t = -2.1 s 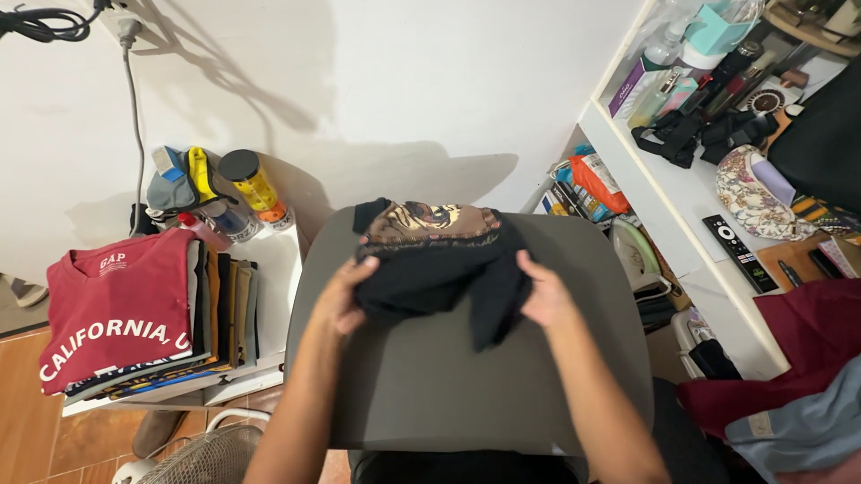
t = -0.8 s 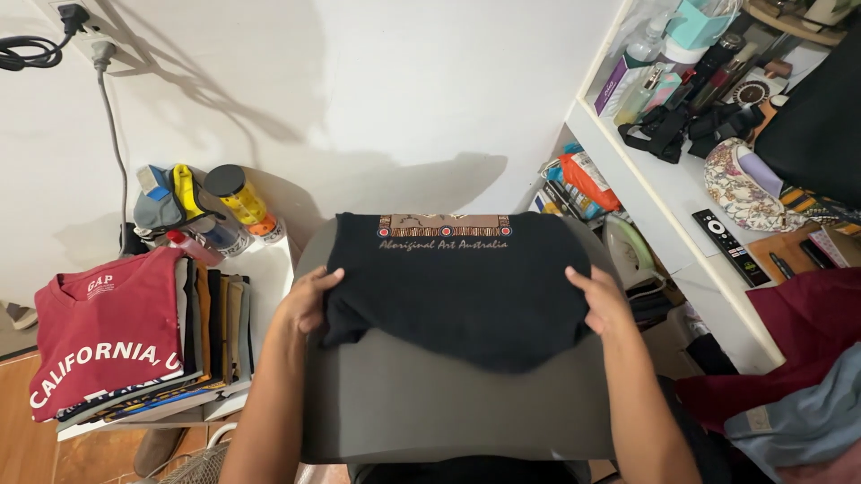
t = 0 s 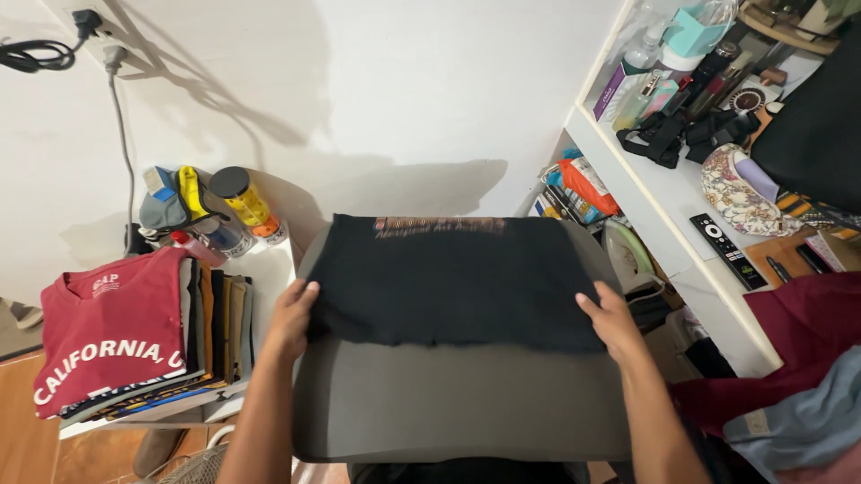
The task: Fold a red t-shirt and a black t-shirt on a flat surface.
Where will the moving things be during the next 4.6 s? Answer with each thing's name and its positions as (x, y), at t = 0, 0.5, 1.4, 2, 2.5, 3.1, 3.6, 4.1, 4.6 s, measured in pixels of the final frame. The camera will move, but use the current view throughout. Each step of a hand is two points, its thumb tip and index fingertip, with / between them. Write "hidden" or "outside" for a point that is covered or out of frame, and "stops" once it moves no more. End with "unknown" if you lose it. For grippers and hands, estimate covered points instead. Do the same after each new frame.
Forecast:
black t-shirt with Aboriginal art print: (452, 280) (457, 218) (459, 244) (458, 283) (461, 302) (465, 300) (461, 298) (462, 327) (462, 334)
left hand: (316, 284)/(322, 283) (287, 204)/(296, 190) (295, 226)/(302, 225) (321, 300)/(308, 302) (318, 332)/(300, 334) (442, 320)/(425, 278) (423, 285)/(400, 248) (421, 342)/(396, 298) (479, 338)/(465, 291)
right hand: (579, 297)/(588, 285) (626, 195)/(614, 185) (621, 224)/(612, 217) (592, 307)/(610, 289) (600, 340)/(621, 315) (494, 315)/(506, 278) (508, 281)/(520, 246) (517, 338)/(528, 296) (469, 334)/(477, 291)

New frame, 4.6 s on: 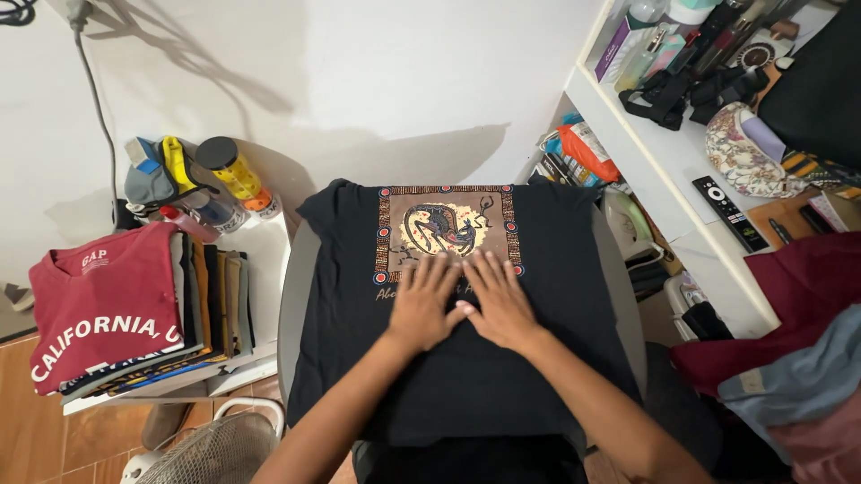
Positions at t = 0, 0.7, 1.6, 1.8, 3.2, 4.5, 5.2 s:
black t-shirt with Aboriginal art print: (455, 304) (452, 302) (451, 315) (449, 311) (452, 326) (445, 317) (443, 317)
left hand: (471, 307)/(456, 261) (442, 271)/(421, 232) (457, 307)/(436, 258) (412, 285)/(381, 246) (425, 254)/(389, 209) (401, 253)/(377, 217) (384, 289)/(365, 252)
right hand: (461, 304)/(469, 261) (468, 275)/(481, 232) (465, 306)/(475, 259) (515, 274)/(540, 236) (498, 249)/(526, 203) (500, 236)/(519, 199) (525, 270)/(538, 232)

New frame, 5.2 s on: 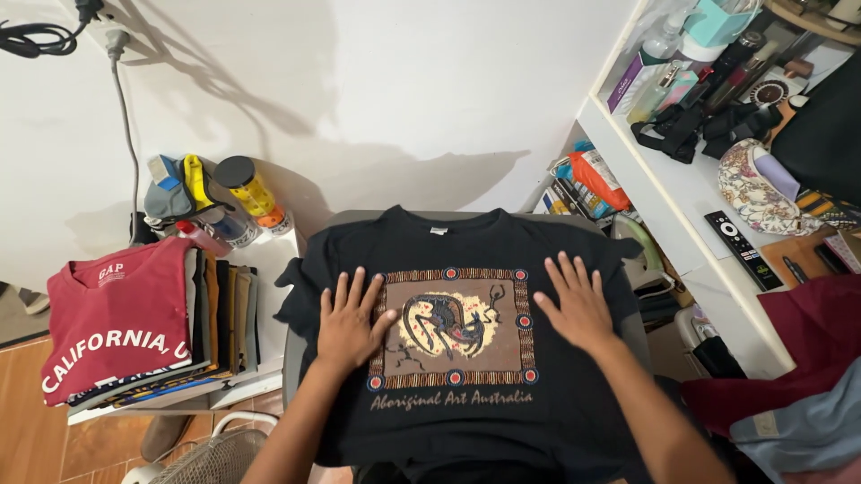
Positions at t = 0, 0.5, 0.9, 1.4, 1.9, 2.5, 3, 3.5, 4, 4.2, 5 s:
black t-shirt with Aboriginal art print: (452, 342) (455, 332) (457, 334) (459, 330) (458, 334) (465, 336) (471, 336) (464, 299) (464, 188) (462, 235) (461, 257)
left hand: (394, 312)/(377, 274) (462, 313)/(446, 271) (391, 321)/(372, 279) (460, 321)/(445, 279) (351, 304)/(313, 286) (330, 306)/(356, 309) (292, 264)/(306, 256) (310, 248)/(326, 251) (254, 167)/(278, 157) (306, 245)/(307, 239) (424, 290)/(414, 277)
right hand: (536, 298)/(549, 260) (474, 307)/(483, 268) (545, 305)/(561, 265) (475, 314)/(486, 274) (571, 301)/(598, 275) (617, 308)/(596, 308) (673, 265)/(657, 248) (632, 256)/(619, 255) (689, 163)/(675, 150) (631, 245)/(620, 240) (526, 258)/(532, 242)

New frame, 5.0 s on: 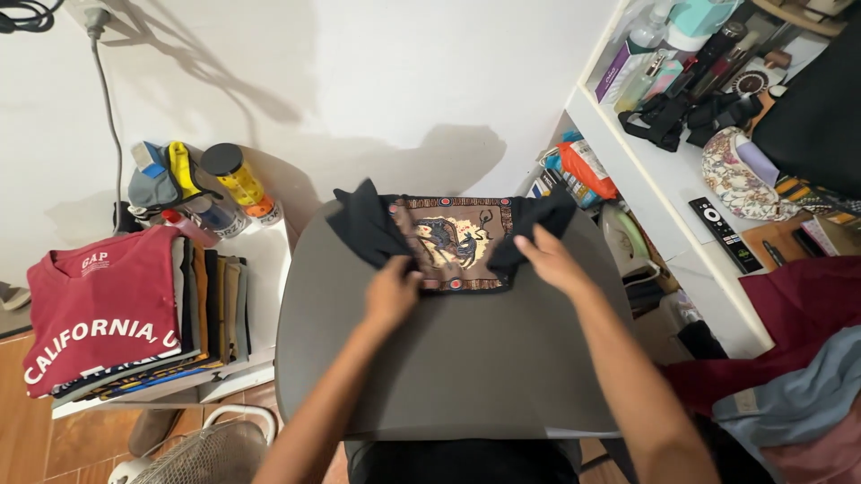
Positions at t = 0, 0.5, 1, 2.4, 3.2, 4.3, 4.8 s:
black t-shirt with Aboriginal art print: (455, 239) (454, 258) (456, 263) (445, 187) (433, 219) (448, 229) (436, 191)
left hand: (418, 272)/(408, 260) (454, 262)/(461, 214) (468, 245)/(461, 243) (305, 177)/(304, 152) (347, 256)/(360, 225) (324, 257)/(327, 235) (290, 209)/(300, 183)
right hand: (519, 240)/(524, 225) (488, 258)/(468, 246) (522, 285)/(535, 265) (592, 190)/(576, 160) (526, 239)/(512, 215) (555, 264)/(557, 254) (599, 195)/(582, 192)

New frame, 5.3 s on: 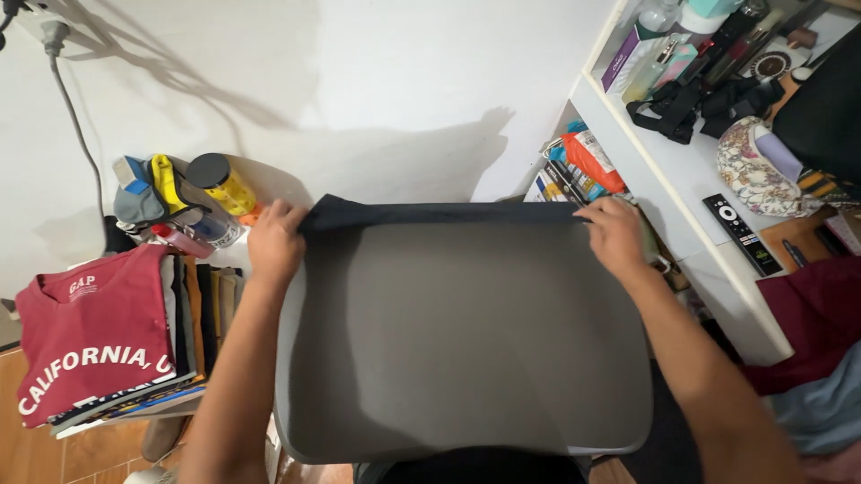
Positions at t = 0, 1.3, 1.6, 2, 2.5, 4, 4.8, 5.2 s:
black t-shirt with Aboriginal art print: (444, 212) (442, 285) (440, 291) (440, 295) (444, 303) (441, 282) (435, 296) (440, 298)
left hand: (295, 231)/(309, 211) (314, 359)/(315, 350) (308, 369)/(311, 360) (318, 374)/(323, 363) (304, 389)/(312, 376) (395, 313)/(379, 273) (377, 310)/(374, 303) (383, 316)/(375, 293)
right hand: (595, 224)/(579, 217) (621, 354)/(604, 340) (622, 369)/(609, 355) (614, 373)/(607, 364) (632, 400)/(624, 389) (547, 301)/(553, 269) (563, 296)/(567, 292) (516, 308)/(525, 292)

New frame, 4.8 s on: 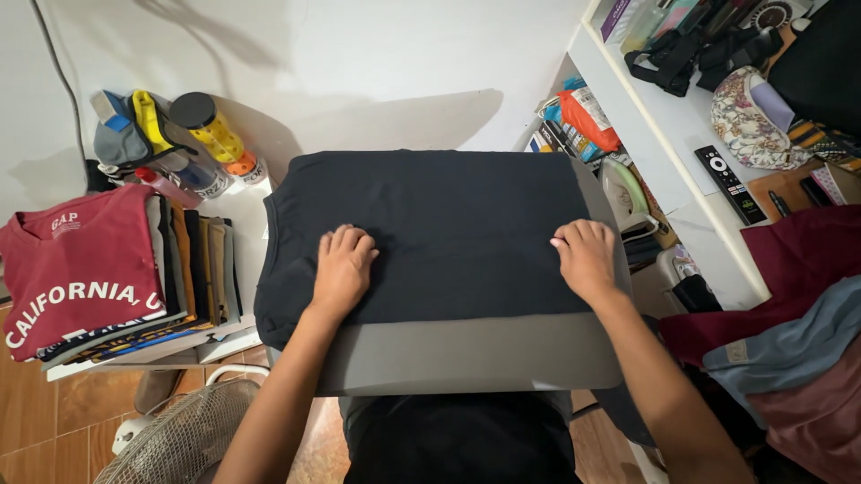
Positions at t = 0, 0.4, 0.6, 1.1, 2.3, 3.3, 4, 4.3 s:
left hand: (373, 250)/(370, 242) (379, 254)/(371, 232) (364, 279)/(342, 248) (306, 363)/(276, 323) (267, 315)/(264, 327) (309, 297)/(295, 271) (388, 272)/(383, 233) (400, 291)/(392, 242)
right hand: (555, 239)/(560, 236) (509, 249)/(518, 234) (453, 262)/(456, 235) (328, 270)/(315, 237) (325, 195)/(334, 189) (385, 268)/(363, 267) (441, 271)/(437, 243) (505, 266)/(512, 230)

